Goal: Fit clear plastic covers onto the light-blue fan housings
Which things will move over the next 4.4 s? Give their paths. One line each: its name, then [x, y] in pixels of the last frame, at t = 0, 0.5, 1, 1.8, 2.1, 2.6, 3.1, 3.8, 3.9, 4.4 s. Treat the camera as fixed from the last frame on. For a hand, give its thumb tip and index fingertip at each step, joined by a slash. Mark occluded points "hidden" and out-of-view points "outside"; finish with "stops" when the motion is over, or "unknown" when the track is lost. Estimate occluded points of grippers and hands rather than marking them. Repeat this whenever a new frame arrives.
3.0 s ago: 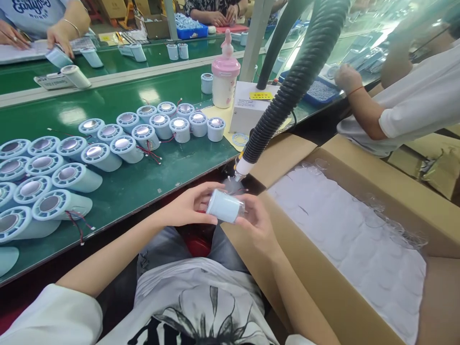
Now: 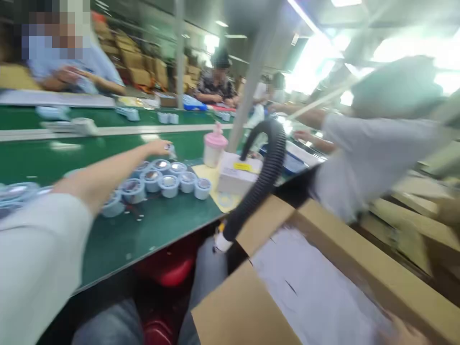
light-blue fan housing: [133, 190] [128, 197] [134, 261] [169, 312] [174, 324] [171, 326] [170, 336] [170, 341] [170, 342] [168, 332]
clear plastic cover: hidden hidden [207, 331] [183, 322] [185, 327] [183, 327] [182, 335] [184, 342] [184, 343] [178, 333]

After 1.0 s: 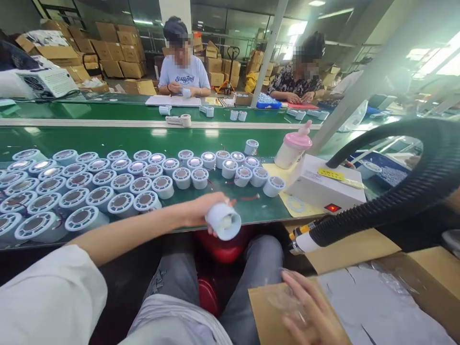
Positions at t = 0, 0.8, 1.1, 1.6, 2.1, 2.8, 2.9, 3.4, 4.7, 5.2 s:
light-blue fan housing: [224, 220] [246, 271] [252, 281] [253, 280] [255, 286] [256, 290] [256, 290] [254, 282] hidden [235, 139]
clear plastic cover: [289, 303] [264, 283] [267, 288] [264, 286] [267, 291] [266, 298] [267, 298] [263, 288] hidden [235, 141]
left hand: [233, 210]/[231, 226] [253, 297]/[257, 265] [249, 307]/[265, 268] [246, 309]/[265, 261] [240, 313]/[266, 266] [237, 311]/[266, 269] [236, 312]/[266, 271] [242, 306]/[263, 264] unknown
right hand: [276, 308]/[270, 277] [262, 276]/[259, 291] [271, 278]/[274, 297] [260, 310]/[265, 278] [269, 302]/[268, 277] [276, 277]/[265, 287] [276, 273]/[264, 291] [281, 277]/[252, 285] [415, 303]/[412, 299] unknown

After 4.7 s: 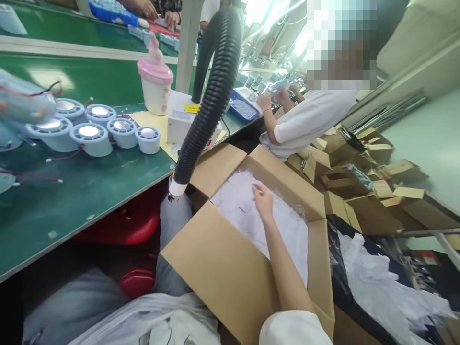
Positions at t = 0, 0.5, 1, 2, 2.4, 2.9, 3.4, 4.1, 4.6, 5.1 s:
light-blue fan housing: hidden [56, 101] [133, 91] stops
light-blue fan housing: outside outside [25, 218] [132, 268] [132, 270] [133, 283] [133, 286] [134, 293] [127, 288] [126, 293]
clear plastic cover: hidden [61, 107] [134, 94] stops
clear plastic cover: hidden hidden [188, 243] [142, 268] [146, 268] [146, 279] [145, 282] [148, 288] [135, 288] [142, 291]

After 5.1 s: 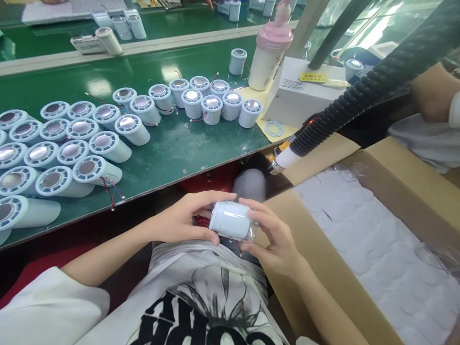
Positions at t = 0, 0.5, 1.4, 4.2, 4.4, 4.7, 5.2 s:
light-blue fan housing: [230, 220] [261, 186] [257, 194] [194, 59] stops
light-blue fan housing: hidden hidden [139, 154] [98, 161] [136, 185] [204, 213] [226, 208]
clear plastic cover: [243, 224] [275, 200] [276, 205] [194, 63] stops
clear plastic cover: hidden hidden hidden hidden hidden [234, 196] [241, 210]
left hand: [219, 246]/[239, 197] [254, 198]/[262, 177] [248, 204]/[261, 215] [141, 173]/[126, 163] [161, 174]/[161, 178] [219, 212]/[223, 207] [227, 228]/[238, 193]
right hand: [244, 245]/[250, 211] [264, 206]/[276, 189] [279, 217]/[284, 195] unknown

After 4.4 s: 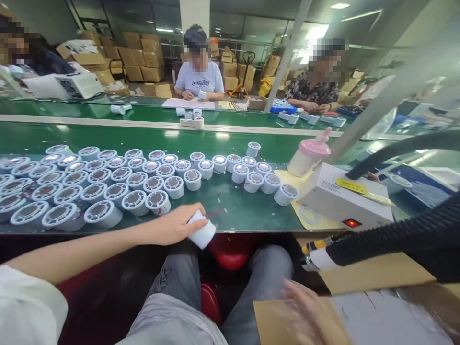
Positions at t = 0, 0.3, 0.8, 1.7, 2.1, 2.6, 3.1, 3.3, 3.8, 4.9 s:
light-blue fan housing: [202, 230] [237, 278] [257, 283] [261, 286] [304, 270] [297, 275] [294, 283] [293, 283] [291, 297] [282, 309]
clear plastic cover: hidden [263, 271] [272, 292] [273, 297] [315, 292] [318, 300] [314, 306] [313, 305] [301, 310] [293, 324]
left hand: [208, 221]/[204, 222] [245, 283]/[249, 278] [249, 309]/[267, 270] [248, 311]/[272, 263] [299, 271]/[304, 251] [281, 280]/[290, 260] [271, 285]/[291, 293] [267, 288]/[281, 305] [262, 318]/[296, 272] [252, 329]/[295, 288]

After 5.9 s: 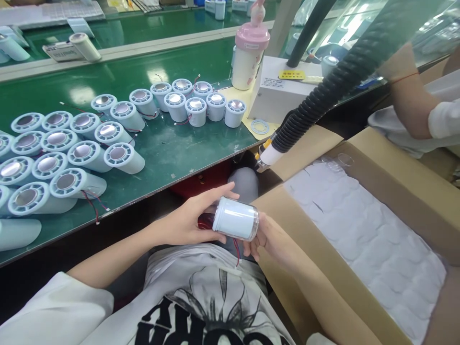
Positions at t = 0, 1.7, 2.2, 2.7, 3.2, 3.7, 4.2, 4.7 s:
light-blue fan housing: [234, 219] hidden [158, 68] stops
light-blue fan housing: [124, 157] [124, 157] [120, 167] [191, 220] [213, 209] [218, 208] [220, 216] [220, 219]
clear plastic cover: [244, 221] hidden [158, 72] stops
clear plastic cover: hidden hidden hidden [224, 211] [232, 210] [229, 210] [230, 215] [231, 218]

